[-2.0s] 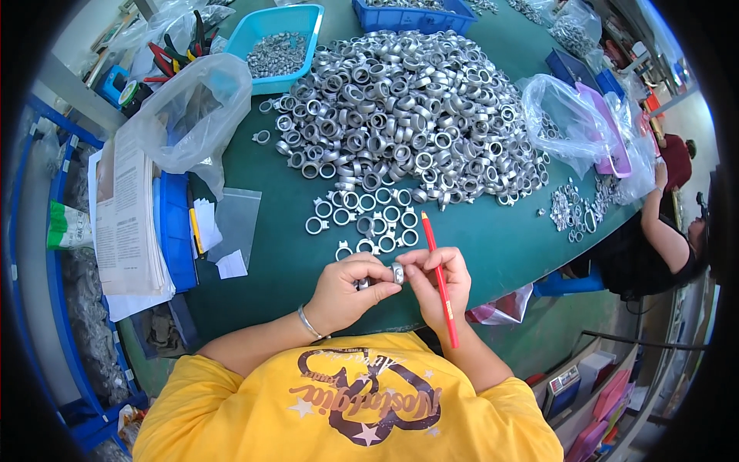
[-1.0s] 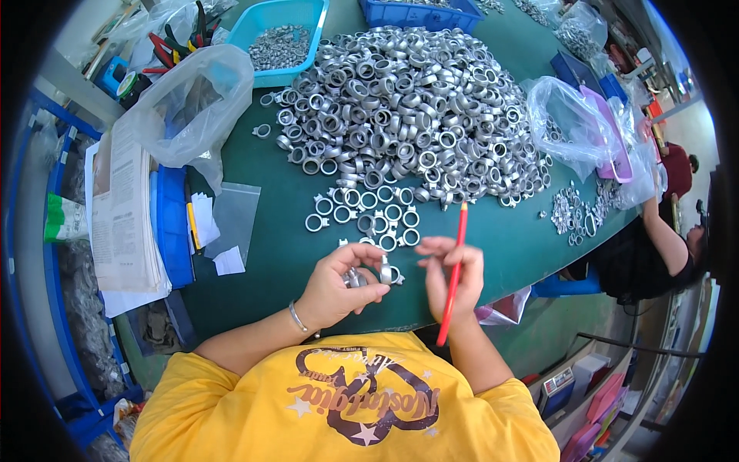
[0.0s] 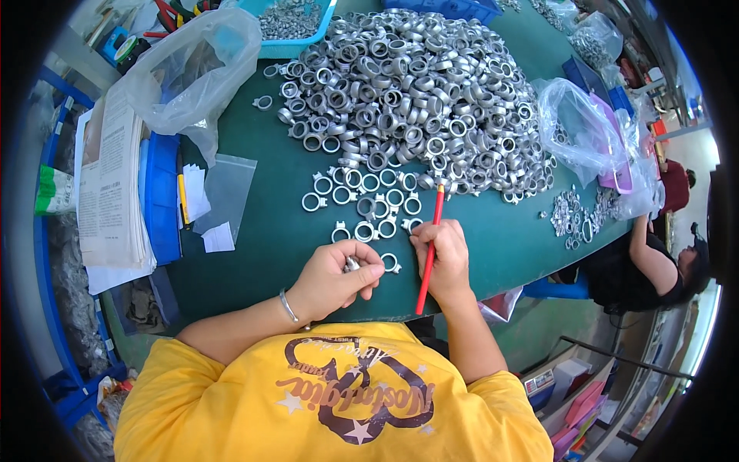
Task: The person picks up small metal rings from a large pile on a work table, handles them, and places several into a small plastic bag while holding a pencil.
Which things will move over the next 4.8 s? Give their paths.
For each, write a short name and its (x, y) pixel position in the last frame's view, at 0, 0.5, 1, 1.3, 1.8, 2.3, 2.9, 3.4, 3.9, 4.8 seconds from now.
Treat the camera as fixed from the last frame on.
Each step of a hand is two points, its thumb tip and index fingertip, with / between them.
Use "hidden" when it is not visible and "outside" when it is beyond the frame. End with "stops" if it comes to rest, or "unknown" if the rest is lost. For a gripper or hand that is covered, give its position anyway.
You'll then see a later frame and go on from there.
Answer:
red pencil: (431, 249) (446, 270) (432, 273) (432, 272) (556, 203) (441, 236) (367, 209) (186, 219) stops
handful of metal rings: (351, 264) (355, 262) (349, 260) (353, 263) (331, 242) (338, 251) (356, 249) (350, 251) (344, 254) (342, 268)
silver metal ring: (415, 226) (389, 258) (386, 262) (390, 260) hidden hidden hidden hidden hidden hidden
silver metal ring: (412, 206) (412, 206) (412, 206) (412, 206) (412, 206) (411, 220) hidden hidden (370, 229) (380, 253)
left hand: (378, 268)/(380, 260) (377, 247)/(383, 245) (373, 249)/(377, 252) (379, 261)/(380, 261) (356, 237)/(357, 237) (364, 248)/(365, 246) (380, 250)/(380, 248) (381, 250)/(381, 237) (360, 233)/(367, 238) (372, 265)/(374, 261)
right hand: (419, 237)/(427, 240) (401, 268)/(432, 258) (391, 274)/(420, 259) (398, 266)/(421, 257) (532, 176)/(541, 179) (418, 219)/(435, 220) (357, 199)/(355, 179) (218, 206)/(197, 187) (408, 227)/(398, 213) (403, 251)/(384, 236)

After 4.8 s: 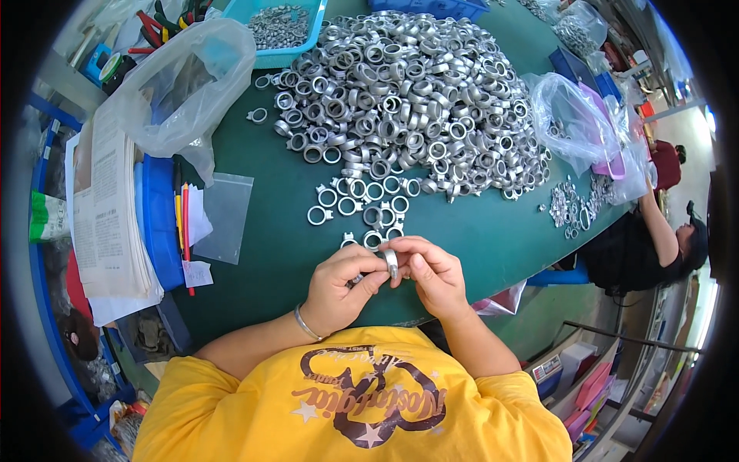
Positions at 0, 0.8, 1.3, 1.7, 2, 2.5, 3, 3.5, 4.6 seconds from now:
handful of metal rings: (353, 280) (354, 275) (352, 268) (348, 269) (348, 270) (347, 265) (356, 285) (343, 261) (351, 272)
silver metal ring: (391, 262) (391, 262) (397, 260) (393, 265) (390, 265) (390, 263) (372, 276) hidden hidden
silver metal ring: (394, 234) (394, 234) (394, 234) (394, 234) (394, 234) (394, 234) (394, 234) (397, 242) (388, 261)
left hand: (383, 274)/(385, 270) (383, 271)/(383, 269) (378, 266)/(383, 261) (377, 265)/(382, 261) (377, 265)/(382, 262) (372, 258)/(379, 256) (367, 251)/(380, 251) (371, 256)/(373, 253) (379, 265)/(389, 259)
right hand: (413, 258)/(393, 244) (401, 262)/(387, 247) (401, 272)/(413, 241) (400, 273)/(400, 254) (396, 273)/(394, 257) (399, 271)/(399, 256) (398, 282)/(403, 280) (403, 242)/(403, 238) (401, 276)/(413, 254)

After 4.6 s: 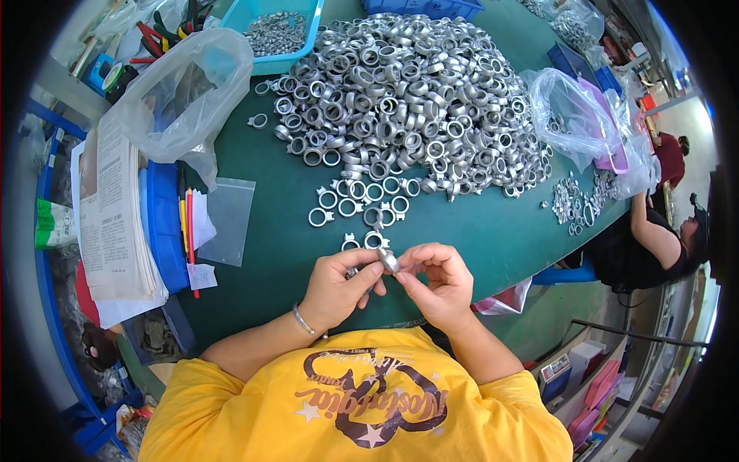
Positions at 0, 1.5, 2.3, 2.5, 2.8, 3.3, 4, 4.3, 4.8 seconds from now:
handful of metal rings: (352, 273) (363, 280) (341, 263) (343, 264) (361, 272) (366, 288) (358, 288) (357, 278) (361, 280)
left hand: (380, 265)/(391, 259) (387, 284)/(390, 257) (370, 258)/(372, 254) (369, 254)/(371, 254) (389, 274)/(384, 265) (392, 287)/(393, 278) (389, 285)/(393, 277) (389, 277)/(387, 265) (388, 277)/(384, 268)
right hand: (402, 275)/(414, 253) (406, 258)/(397, 257) (527, 172)/(522, 164) (414, 265)/(418, 257) (408, 264)/(408, 258) (403, 276)/(409, 262) (401, 283)/(402, 271) (406, 283)/(400, 272) (406, 273)/(400, 263)

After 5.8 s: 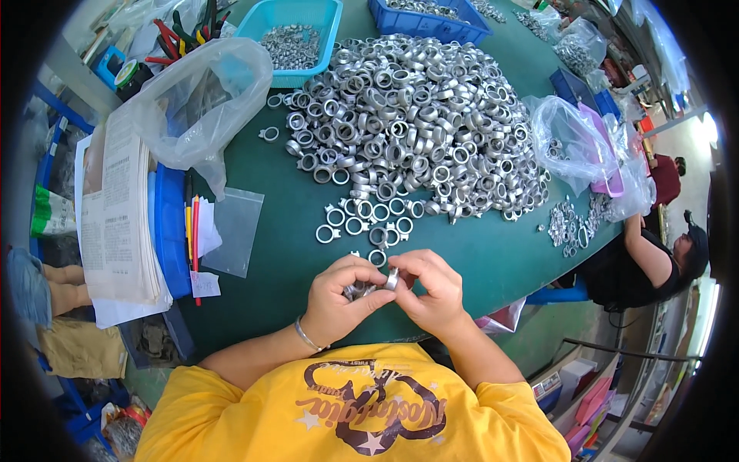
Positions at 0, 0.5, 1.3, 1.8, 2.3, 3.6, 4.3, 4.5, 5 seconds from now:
handful of metal rings: (358, 290) (360, 297) (359, 291) (366, 305) (348, 277) (358, 286) (360, 287) (356, 287) (354, 280)
silver metal ring: (378, 236) (378, 236) (378, 236) (378, 236) (386, 241) (393, 277) stops
left hand: (385, 290)/(382, 282) (390, 297)/(387, 290) (384, 291)/(382, 282) (378, 279)/(391, 273) (358, 257)/(361, 260) (386, 288)/(385, 284) (388, 291)/(385, 279) (385, 290)/(382, 276) (375, 280)/(378, 271)
right hand: (398, 274)/(396, 258) (417, 272)/(404, 260) (402, 295)/(410, 271) (400, 298)/(394, 296) (390, 237)/(394, 233) (394, 296)/(412, 266) (401, 285)/(413, 274) (401, 289)/(412, 269) (399, 295)/(421, 272)

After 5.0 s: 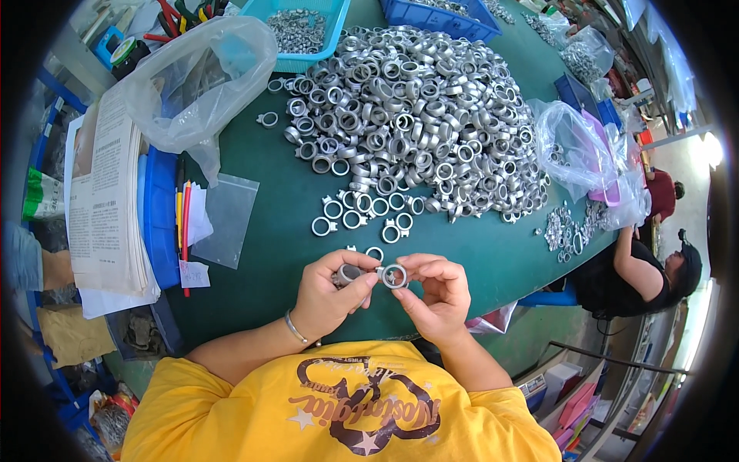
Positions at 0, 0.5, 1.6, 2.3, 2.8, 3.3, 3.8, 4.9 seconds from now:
handful of metal rings: (349, 276) (353, 293) (359, 284) (361, 285) (356, 284) (359, 290) (356, 289) (353, 284)
silver metal ring: (394, 276) (376, 282) hidden hidden hidden hidden hidden hidden
silver metal ring: (390, 233) (390, 233) (387, 269) (395, 271) (387, 280) (375, 273) hidden hidden
silver metal ring: (404, 221) (404, 221) (404, 221) (404, 221) (404, 221) (404, 221) (396, 234) (388, 273)
left hand: (371, 277)/(374, 269) (368, 267)/(375, 262) (379, 281)/(379, 275) (380, 277)/(382, 270) (371, 270)/(375, 265) (363, 258)/(375, 261) (356, 260)/(364, 262) (386, 291)/(381, 281)
right hand: (395, 294)/(419, 272) (390, 292)/(398, 285) (390, 281)/(394, 273) (395, 277)/(413, 276) (399, 279)/(400, 276) (384, 291)/(386, 282) (398, 247)/(403, 241) (392, 288)/(409, 274)

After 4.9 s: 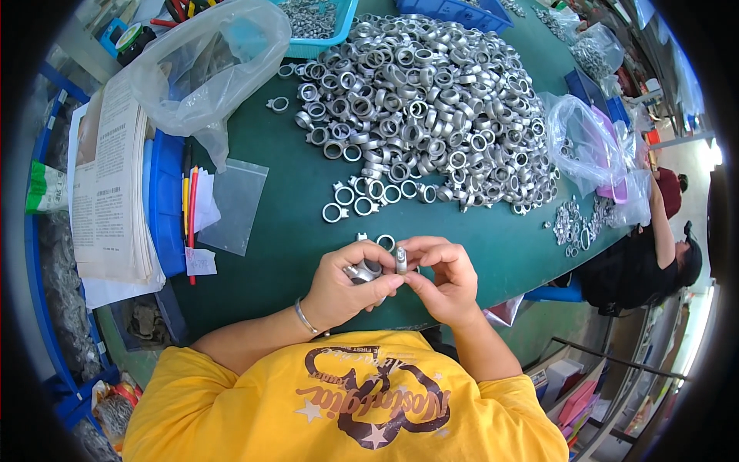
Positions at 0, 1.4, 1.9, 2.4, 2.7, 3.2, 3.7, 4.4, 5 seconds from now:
handful of metal rings: (364, 271) (367, 275) (373, 260) (537, 309) (503, 304) hidden hidden hidden hidden
silver metal ring: (401, 260) (417, 257) hidden hidden hidden hidden hidden hidden hidden
left hand: (398, 279)/(392, 269) (390, 268)/(389, 268) (407, 296)/(394, 265) (383, 276)/(383, 273) (374, 263)/(373, 264) (386, 259)/(382, 243) (372, 260)/(369, 208) (378, 242)/(387, 221) (369, 245)/(372, 219)
right hand: (403, 276)/(421, 262) (417, 252)/(423, 234) (385, 220)/(355, 222) (554, 299)/(548, 288) (512, 291)/(509, 292) (477, 274)/(480, 273) (545, 275)/(546, 275) (393, 238)/(389, 228) (421, 235)/(424, 227)

